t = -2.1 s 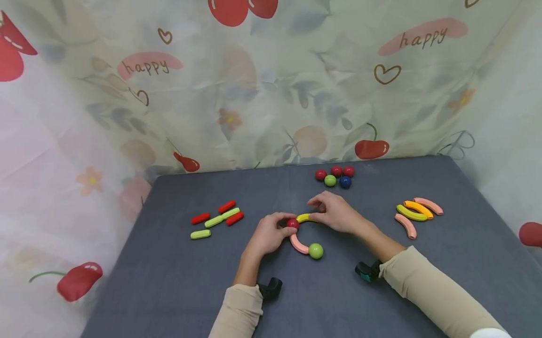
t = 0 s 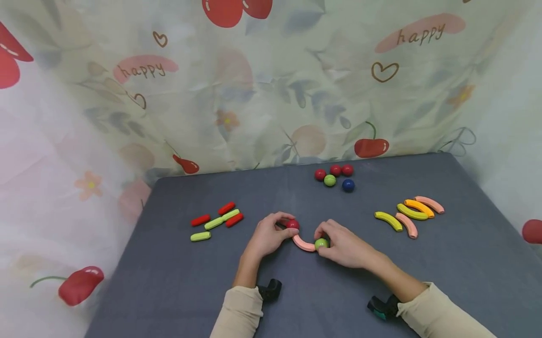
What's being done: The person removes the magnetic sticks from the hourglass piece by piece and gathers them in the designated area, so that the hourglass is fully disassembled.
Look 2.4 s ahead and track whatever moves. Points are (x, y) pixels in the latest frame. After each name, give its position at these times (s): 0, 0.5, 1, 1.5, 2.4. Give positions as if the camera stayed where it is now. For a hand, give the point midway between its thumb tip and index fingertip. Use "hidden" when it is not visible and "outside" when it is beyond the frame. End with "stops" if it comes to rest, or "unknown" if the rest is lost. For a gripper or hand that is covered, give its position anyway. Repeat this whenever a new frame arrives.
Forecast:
green ball: (321, 244) (322, 239) (309, 184) stops
pink curved magnetic stick: (303, 245) (303, 245) (303, 245) (303, 245) (323, 237)
right hand: (315, 241) (314, 239) (305, 184) (305, 189) (323, 239)

